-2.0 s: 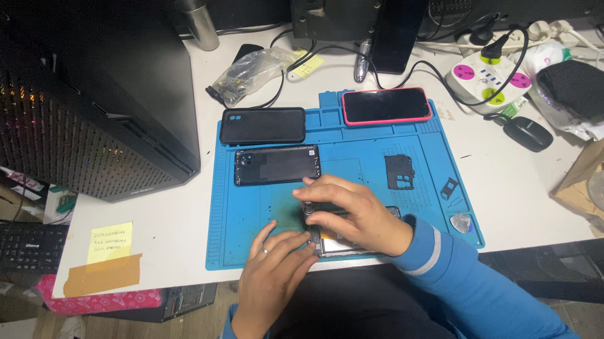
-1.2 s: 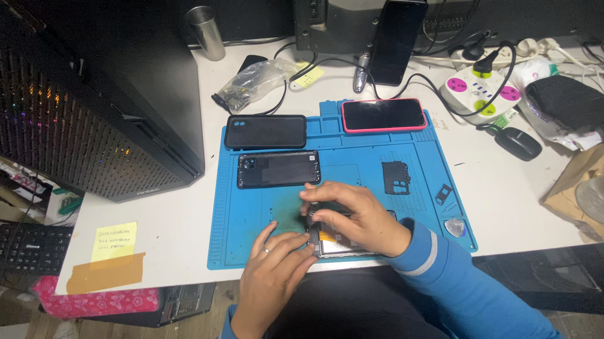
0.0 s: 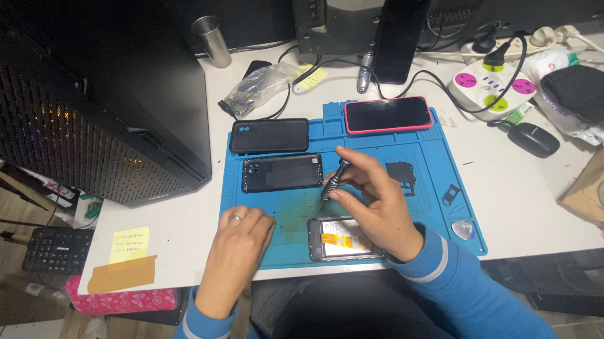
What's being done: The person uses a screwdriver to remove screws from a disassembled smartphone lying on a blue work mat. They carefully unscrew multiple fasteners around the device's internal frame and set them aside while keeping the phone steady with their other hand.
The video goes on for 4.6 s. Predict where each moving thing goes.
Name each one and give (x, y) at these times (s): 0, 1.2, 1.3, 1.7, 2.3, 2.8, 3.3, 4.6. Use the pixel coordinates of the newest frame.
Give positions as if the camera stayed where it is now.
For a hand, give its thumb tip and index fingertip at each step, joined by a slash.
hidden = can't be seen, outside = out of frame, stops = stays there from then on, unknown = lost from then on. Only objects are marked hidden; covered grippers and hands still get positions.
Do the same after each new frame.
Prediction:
dark metal precision screwdriver: (331, 186) (335, 185) (335, 185) (335, 185) (335, 184) (322, 196) (318, 201) (316, 207)
left hand: (273, 226)/(269, 230) (321, 230)/(321, 230) (320, 231)/(320, 231) (319, 235)/(318, 231) (315, 242)/(319, 229) (313, 251)/(315, 241) (318, 257)/(315, 244) (317, 256)/(313, 246)
right hand: (332, 194)/(339, 151) (334, 193)/(343, 150) (334, 193)/(342, 150) (334, 192)/(342, 149) (333, 192)/(341, 149) (322, 204)/(317, 171) (320, 211)/(310, 179) (317, 217)/(306, 189)

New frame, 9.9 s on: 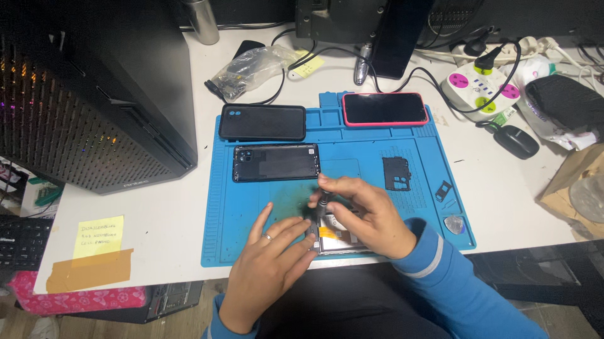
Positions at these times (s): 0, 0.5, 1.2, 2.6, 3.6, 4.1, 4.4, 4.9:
dark metal precision screwdriver: (322, 203) (323, 202) (341, 187) (346, 190) (327, 208) (322, 209) stops
left hand: (317, 252)/(313, 241) (317, 252)/(314, 241) (257, 224)/(256, 214) (309, 237)/(309, 236) (316, 249)/(308, 233) stops
right hand: (329, 207)/(320, 183) (321, 213)/(320, 187) (341, 200)/(351, 158) (346, 201)/(355, 162) (328, 220)/(329, 184) (322, 223)/(323, 187) (321, 223)/(322, 187) (321, 225)/(319, 191)

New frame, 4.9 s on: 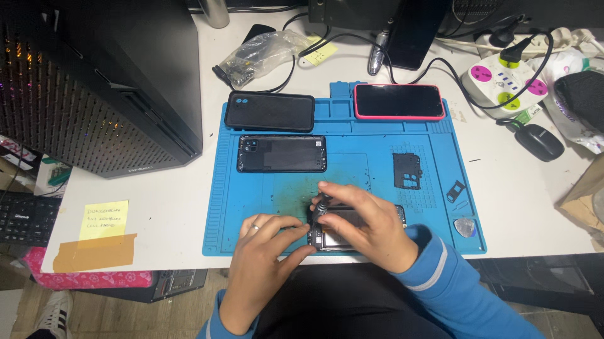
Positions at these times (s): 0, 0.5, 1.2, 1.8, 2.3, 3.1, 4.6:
dark metal precision screwdriver: (322, 207) (316, 213) (315, 215) (313, 215) (315, 218) (312, 224) (365, 178)
left hand: (315, 248)/(308, 231) (316, 248)/(307, 232) (316, 249)/(307, 232) (316, 249)/(307, 233) (316, 250)/(307, 232) (316, 250)/(307, 235) (264, 210)/(264, 204)
right hand: (322, 221)/(322, 186) (324, 219)/(312, 197) (318, 217)/(310, 201) (314, 219)/(306, 199) (322, 225)/(314, 201) (317, 231)/(308, 210) (376, 176)/(389, 141)

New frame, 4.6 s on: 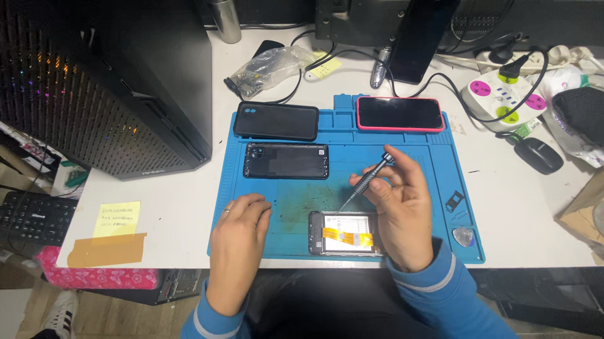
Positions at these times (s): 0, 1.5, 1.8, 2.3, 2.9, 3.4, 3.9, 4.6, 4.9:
dark metal precision screwdriver: (363, 184) (365, 188) (362, 190) (334, 208) (331, 207) (327, 212) stops
left hand: (268, 213)/(268, 208) (319, 235)/(319, 234) (317, 238)/(318, 230) (320, 252)/(316, 227) stops
right hand: (374, 182)/(387, 149) (373, 187)/(385, 154) (369, 190)/(380, 156) (334, 216)/(337, 185) (332, 217)/(337, 185) (324, 225)/(326, 197) (331, 217)/(322, 195) (326, 220)/(322, 199) (324, 221)/(326, 198)

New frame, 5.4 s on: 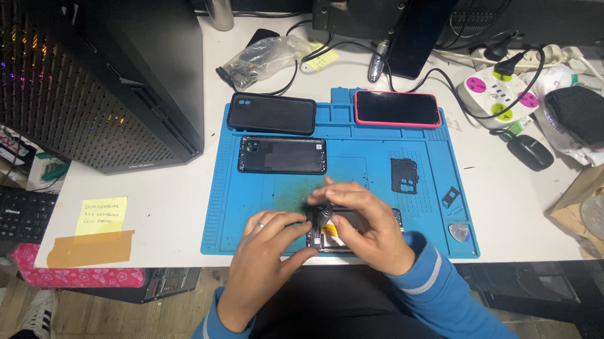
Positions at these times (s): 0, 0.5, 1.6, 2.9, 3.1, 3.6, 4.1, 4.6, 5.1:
dark metal precision screwdriver: (326, 213) (325, 216) (328, 207) (345, 208) (345, 209) (348, 209) (352, 194) (358, 194) (351, 203)
left hand: (318, 253)/(310, 226) (317, 253)/(310, 227) (260, 225)/(257, 212) (267, 203)/(268, 199) (266, 205)/(268, 204) (255, 203)/(260, 197) (256, 200)/(260, 196) (299, 217)/(299, 218) (304, 231)/(307, 229)
right hand: (332, 218)/(325, 198) (335, 221)/(326, 203) (333, 218)/(338, 185) (350, 215)/(361, 180) (352, 217)/(361, 180) (356, 211)/(362, 172) (361, 193)/(365, 158) (365, 200)/(378, 164) (357, 206)/(367, 171)

